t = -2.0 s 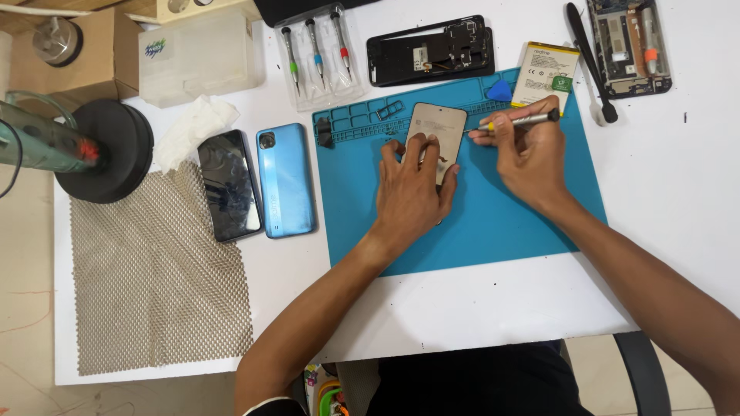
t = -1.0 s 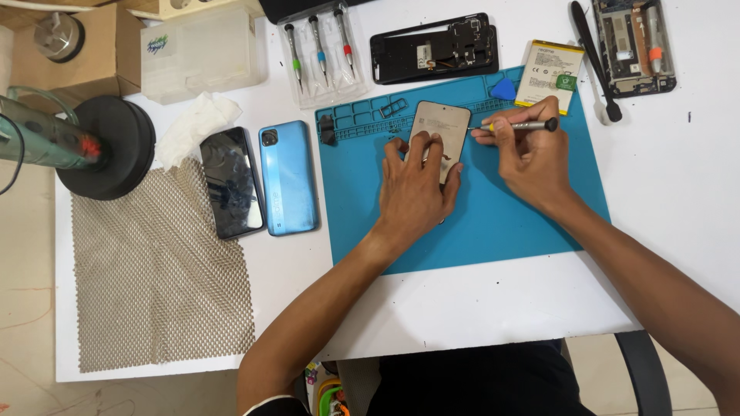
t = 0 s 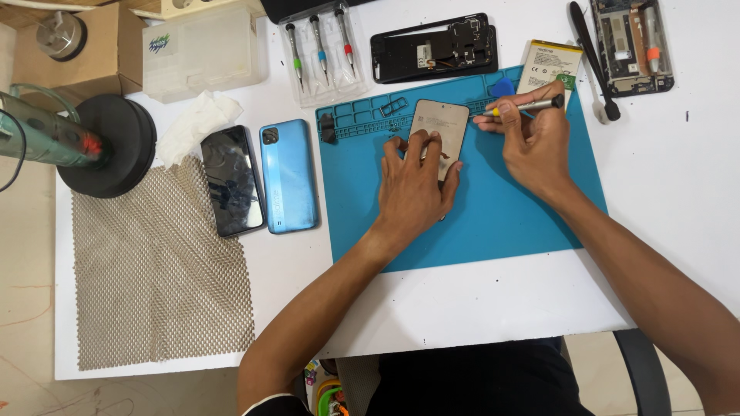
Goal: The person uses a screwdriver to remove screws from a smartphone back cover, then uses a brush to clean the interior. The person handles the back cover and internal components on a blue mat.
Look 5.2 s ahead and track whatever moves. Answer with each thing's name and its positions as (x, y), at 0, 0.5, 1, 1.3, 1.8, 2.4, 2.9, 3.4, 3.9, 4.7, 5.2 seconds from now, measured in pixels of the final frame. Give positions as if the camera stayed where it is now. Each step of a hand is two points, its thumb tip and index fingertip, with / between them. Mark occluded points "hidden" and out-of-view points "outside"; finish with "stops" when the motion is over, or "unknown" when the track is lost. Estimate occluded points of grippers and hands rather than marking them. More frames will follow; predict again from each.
silver screwdriver with yellow band: (520, 107) (508, 128) (517, 108) (511, 123) (519, 118) (519, 116) (509, 134) (520, 115) (513, 121) (520, 116) (513, 128)
left hand: (458, 170)/(436, 139) (457, 169)/(436, 139) (459, 169)/(437, 140) (443, 168)/(435, 136) (445, 165)/(437, 137) stops
right hand: (501, 103)/(505, 103) (488, 123)/(506, 121) (498, 105)/(506, 102) (492, 117)/(508, 116) (503, 110)/(519, 106) (502, 110)/(516, 106) (489, 128)/(504, 127) (506, 107)/(520, 104) (495, 114)/(504, 114) (505, 109)/(517, 106) (493, 122)/(508, 119)

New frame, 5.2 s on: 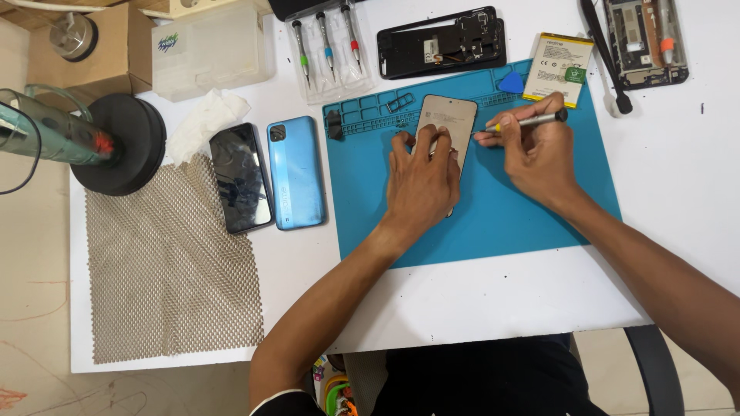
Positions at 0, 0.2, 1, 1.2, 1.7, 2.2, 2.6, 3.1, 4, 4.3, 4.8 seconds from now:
silver screwdriver with yellow band: (523, 122) (522, 124) (527, 111) (525, 116) (529, 116) (531, 114) (534, 118) (536, 126) (520, 130) (524, 138) (524, 138)
left hand: (453, 159)/(446, 132) (453, 158)/(446, 131) (455, 158)/(445, 130) (454, 158)/(446, 132) (455, 157)/(445, 131) (457, 159)/(446, 129) (458, 159)/(445, 129) (458, 159)/(443, 129) (467, 165)/(406, 104) (475, 166)/(420, 101) (478, 170)/(428, 109)
right hand: (503, 117)/(518, 114) (503, 118)/(518, 116) (510, 106)/(528, 103) (506, 110)/(524, 107) (507, 110)/(521, 108) (506, 106)/(516, 104) (503, 106)/(514, 105) (504, 106)/(511, 106) (508, 119)/(523, 98) (492, 123)/(482, 124) (499, 123)/(501, 127)

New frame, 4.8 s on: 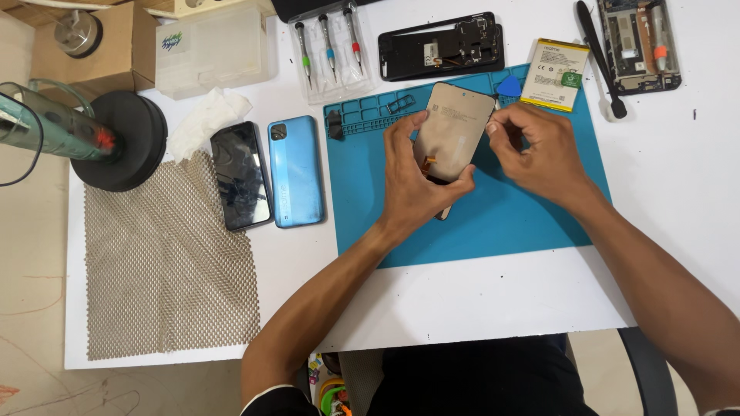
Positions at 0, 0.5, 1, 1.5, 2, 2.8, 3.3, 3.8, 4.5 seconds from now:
left hand: (471, 173)/(423, 113) (468, 170)/(420, 114) (474, 175)/(425, 117) (475, 180)/(428, 118) (477, 184)/(432, 119) (478, 187)/(435, 121) (475, 179)/(425, 111) (473, 173)/(418, 108) (467, 172)/(427, 103)
right hand: (491, 128)/(493, 132) (507, 108)/(501, 110) (490, 113)/(488, 116) (520, 94)/(514, 99) (506, 110)/(501, 117) (514, 105)/(503, 108) (534, 89)/(533, 98) (497, 128)/(486, 126) (488, 141)/(474, 130)

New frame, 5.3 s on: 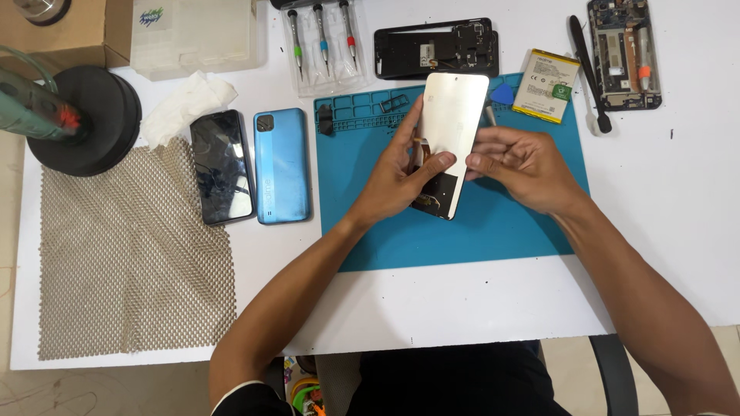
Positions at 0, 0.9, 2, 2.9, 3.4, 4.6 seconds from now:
phone display panel with silver back: (447, 144) (452, 142) (437, 137) stops
left hand: (450, 158)/(424, 94) (454, 161)/(423, 95) (445, 145)/(420, 95) stops
right hand: (472, 158)/(461, 139) (490, 128)/(467, 143) (463, 198)/(445, 159) (462, 163)/(453, 172) (463, 167)/(454, 175) (462, 169)/(454, 182)

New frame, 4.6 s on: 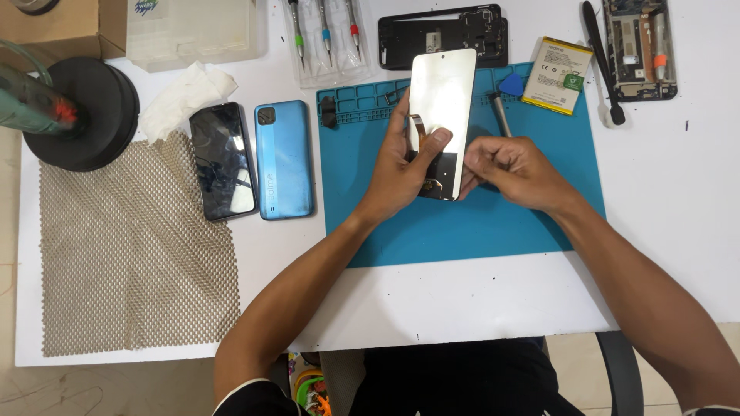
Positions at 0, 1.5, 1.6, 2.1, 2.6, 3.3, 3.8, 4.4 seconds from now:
phone display panel with silver back: (439, 125) (434, 122) (433, 122) (440, 106) (441, 104) (442, 89) (444, 82) (454, 82)
right hand: (465, 160)/(457, 173) (461, 176)/(454, 173) (460, 176)/(453, 174) (476, 155)/(462, 152) (470, 158)/(462, 155) (477, 149)/(464, 141) (479, 138)/(466, 137) (466, 136)/(520, 69)

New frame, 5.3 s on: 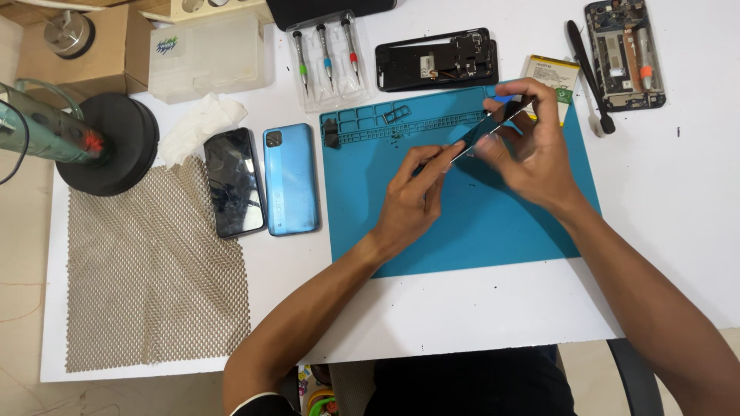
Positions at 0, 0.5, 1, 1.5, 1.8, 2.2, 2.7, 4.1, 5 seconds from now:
phone display panel with silver back: (486, 127) (488, 132) (486, 133) (488, 133) (484, 132) (484, 133) (486, 132) (486, 137) (495, 142)
right hand: (477, 144)/(506, 90) (477, 151)/(511, 108) (475, 155)/(508, 105) (485, 147)/(509, 104) (489, 129)/(508, 111) (487, 139)/(508, 108) (486, 137)/(509, 107) (520, 113)/(514, 113) (490, 148)/(528, 120)

